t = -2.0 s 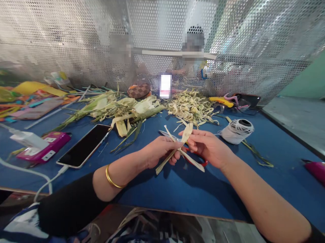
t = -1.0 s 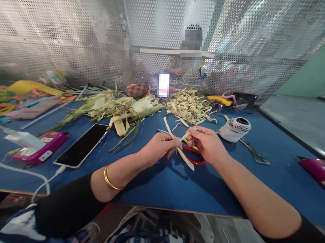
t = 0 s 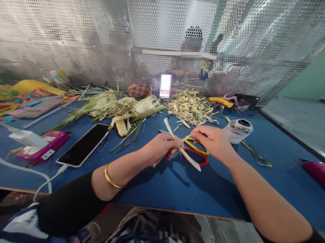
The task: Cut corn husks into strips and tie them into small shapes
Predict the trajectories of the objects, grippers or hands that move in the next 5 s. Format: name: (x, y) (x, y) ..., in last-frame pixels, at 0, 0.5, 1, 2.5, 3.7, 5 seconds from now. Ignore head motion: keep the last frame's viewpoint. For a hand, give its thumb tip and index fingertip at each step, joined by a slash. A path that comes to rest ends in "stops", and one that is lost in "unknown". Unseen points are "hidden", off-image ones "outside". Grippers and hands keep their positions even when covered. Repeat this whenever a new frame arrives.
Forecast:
pale crossed corn husk strips: (180, 144) (179, 143) (180, 145) (180, 141) (178, 135) (178, 135)
left hand: (185, 142)/(184, 150) (184, 143)/(182, 151) (185, 147)/(184, 154) (181, 138)/(184, 144) (178, 134)/(180, 133) (180, 135)/(182, 135)
right hand: (191, 134)/(192, 141) (189, 131)/(197, 142) (190, 128)/(193, 136) (195, 127)/(193, 120) (186, 137)/(182, 145) (189, 139)/(189, 146)

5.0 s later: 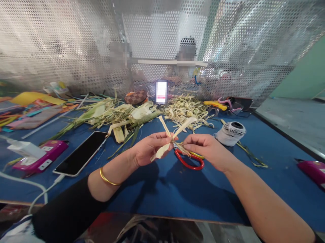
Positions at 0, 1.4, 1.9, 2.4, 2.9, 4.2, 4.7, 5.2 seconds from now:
pale crossed corn husk strips: (173, 140) (176, 152) (169, 144) (170, 142) (173, 143) (173, 144) (177, 142) (172, 140)
left hand: (174, 140)/(177, 140) (181, 151)/(182, 162) (175, 142)/(179, 144) (176, 144)/(177, 142) (178, 145)/(180, 142) (179, 148)/(180, 146) (181, 148)/(183, 147) (176, 141)/(175, 140)
right hand: (183, 144)/(185, 151) (183, 143)/(182, 145) (175, 150)/(172, 149) (174, 151)/(170, 149) (178, 146)/(176, 149) (179, 142)/(177, 144) (180, 140)/(184, 147) (180, 142)/(181, 141)

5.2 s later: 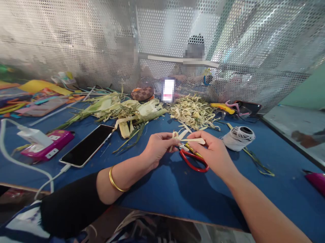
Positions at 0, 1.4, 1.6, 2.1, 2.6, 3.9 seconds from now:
pale crossed corn husk strips: (179, 139) (181, 148) (182, 151) (189, 156) (184, 148) (180, 140)
left hand: (184, 141)/(181, 140) (181, 154)/(182, 143) (182, 158)/(185, 153) (196, 163)/(190, 168) (189, 154)/(188, 158) (189, 145)/(182, 150)
right hand: (187, 142)/(187, 142) (182, 148)/(184, 148) (182, 148)/(184, 153) (185, 140)/(188, 148) (186, 141)/(189, 149) (177, 154)/(177, 158)

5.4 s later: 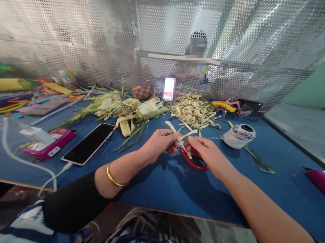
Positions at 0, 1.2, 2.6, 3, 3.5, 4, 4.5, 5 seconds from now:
pale crossed corn husk strips: (180, 140) (185, 150) (181, 137) (182, 140) (182, 145) stops
left hand: (182, 135)/(181, 142) (191, 158)/(187, 163) (184, 135)/(181, 141) (190, 139)/(184, 146) (186, 149)/(181, 148) (187, 149)/(187, 147) (190, 144)/(187, 147) (186, 145)/(186, 145)
right hand: (186, 137)/(187, 148) (184, 141)/(187, 147) (196, 133)/(191, 136) (184, 145)/(188, 152) (186, 150)/(190, 155) (187, 147)/(189, 152) (188, 143)/(185, 148) (187, 142)/(188, 147)

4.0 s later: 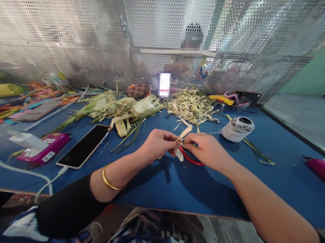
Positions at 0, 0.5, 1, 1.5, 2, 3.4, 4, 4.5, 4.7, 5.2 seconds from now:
pale crossed corn husk strips: (179, 142) (181, 142) (180, 143) (182, 150) (183, 153) (179, 137) (177, 137) (176, 135) (175, 135) (178, 136)
left hand: (184, 146)/(185, 144) (187, 140)/(184, 144) (183, 143)/(183, 142) (190, 143)/(189, 151) (190, 158)/(188, 161) (183, 141)/(181, 141) (180, 141)/(180, 136) (179, 135)/(178, 133) (179, 135)/(177, 134) (184, 140)/(183, 134)
right hand: (184, 144)/(187, 149) (185, 140)/(183, 145) (184, 139)/(186, 144) (191, 133)/(187, 141) (182, 141)/(189, 148) (175, 152)/(170, 148) (175, 156)/(172, 157) (184, 143)/(186, 149) (182, 145)/(182, 153) (189, 131)/(186, 135)

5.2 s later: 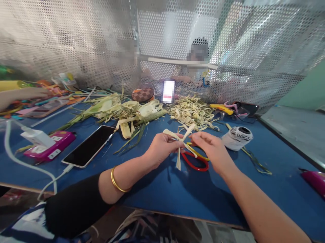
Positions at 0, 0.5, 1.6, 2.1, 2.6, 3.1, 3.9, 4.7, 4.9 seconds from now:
pale crossed corn husk strips: (181, 141) (189, 146) (183, 143) (184, 144) (183, 143) (181, 145) (178, 147) (176, 140) (176, 140)
left hand: (187, 145)/(186, 139) (185, 138)/(193, 146) (184, 143)/(187, 141) (186, 143)/(189, 144) (187, 141)/(187, 143) (185, 137)/(184, 143) (180, 143)/(181, 153) (179, 140)/(185, 143) (179, 138)/(185, 142)
right hand: (192, 136)/(189, 141) (191, 138)/(195, 145) (192, 140)/(186, 139) (185, 148)/(186, 156) (187, 143)/(190, 155) (188, 143)/(186, 145) (184, 139)/(182, 141) (180, 144)/(178, 149) (180, 145)/(179, 148)

